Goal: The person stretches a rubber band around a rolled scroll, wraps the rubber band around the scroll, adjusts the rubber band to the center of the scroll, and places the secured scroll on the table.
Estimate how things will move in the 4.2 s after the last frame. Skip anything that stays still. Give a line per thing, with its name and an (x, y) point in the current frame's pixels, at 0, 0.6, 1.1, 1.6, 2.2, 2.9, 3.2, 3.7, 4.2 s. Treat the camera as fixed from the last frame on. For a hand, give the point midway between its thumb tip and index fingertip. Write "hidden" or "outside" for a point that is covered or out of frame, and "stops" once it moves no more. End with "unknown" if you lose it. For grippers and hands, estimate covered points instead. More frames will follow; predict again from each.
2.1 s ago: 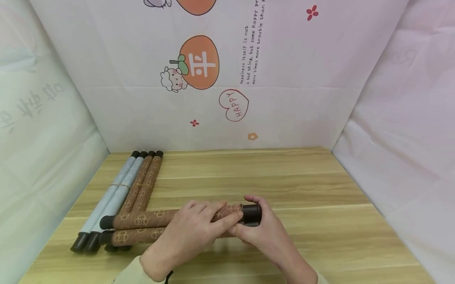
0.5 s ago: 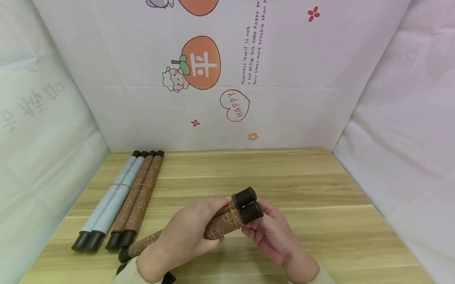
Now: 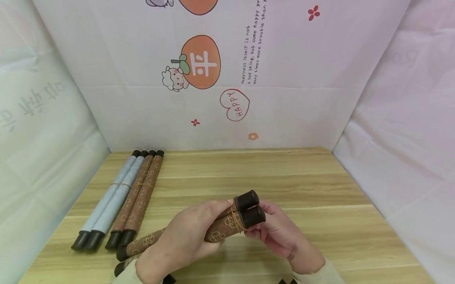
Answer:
brown patterned scroll: (192, 235) (190, 230) (193, 235) (193, 239) (192, 239) (180, 232) (176, 229) (181, 227) (182, 227)
yellow rubber band: (237, 217) (235, 209) (236, 220) (236, 230) (237, 231) (235, 222) (237, 220) hidden hidden
left hand: (232, 222) (228, 214) (231, 225) (232, 234) (232, 234) (225, 224) (223, 223) (229, 222) (233, 217)
right hand: (249, 216) (243, 218) (245, 220) (245, 213) (242, 214) (257, 196) (244, 217) (244, 222) (240, 223)

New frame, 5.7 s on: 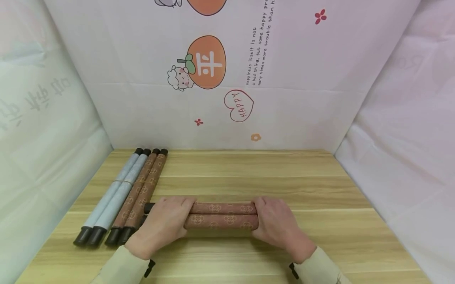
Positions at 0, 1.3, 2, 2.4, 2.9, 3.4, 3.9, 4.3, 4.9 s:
right hand: (259, 217) (264, 218) (262, 220) (253, 221) (246, 224) (240, 224) (259, 217) (259, 219) (254, 221)

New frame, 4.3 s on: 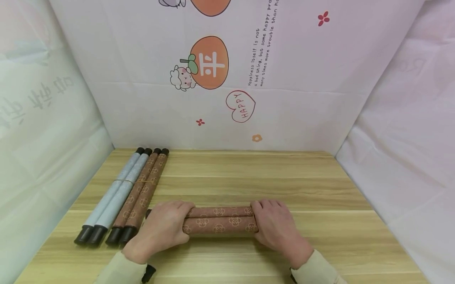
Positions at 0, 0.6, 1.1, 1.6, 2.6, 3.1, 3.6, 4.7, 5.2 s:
brown patterned scroll: (215, 220) (216, 221) (219, 223) (223, 225) (216, 222) (220, 223) (222, 225) (230, 225) (222, 219)
left hand: (194, 220) (194, 222) (196, 224) (199, 225) (196, 222) (198, 224) (200, 225) (207, 226) (199, 221)
right hand: (260, 220) (255, 222) (248, 223) (242, 226) (257, 220) (250, 223) (242, 225) (230, 227) (249, 219)

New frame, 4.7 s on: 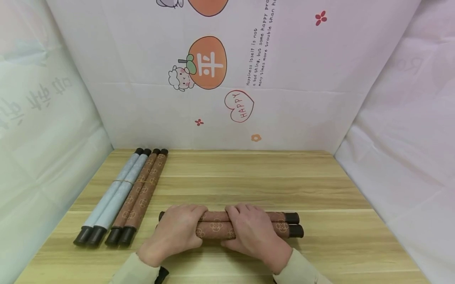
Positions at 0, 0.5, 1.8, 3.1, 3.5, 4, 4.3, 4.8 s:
brown patterned scroll: (229, 225) (221, 219) (226, 222) (230, 223) (224, 218) (227, 221) stops
left hand: (206, 226) (198, 221) (203, 223) (207, 225) (202, 222) (205, 223) stops
right hand: (229, 227) (248, 218) (240, 225) (224, 224) (238, 217) (241, 224) (233, 227) (232, 224)

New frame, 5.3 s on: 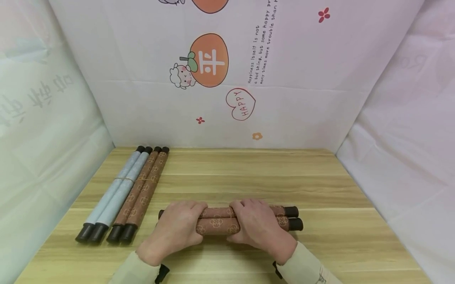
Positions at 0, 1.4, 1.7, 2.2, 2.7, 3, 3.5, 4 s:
brown patterned scroll: (229, 220) (218, 209) (207, 194) (188, 174) (170, 177) (166, 183) (163, 189) (162, 189)
yellow rubber band: (230, 218) (223, 207) (209, 192) (190, 172) (172, 171) (168, 177) (166, 181) (165, 182)
left hand: (207, 222) (199, 221) (190, 210) (178, 194) (168, 190) (168, 191) (174, 194) (176, 199)
right hand: (234, 223) (239, 208) (241, 206) (244, 207) (245, 209) stops

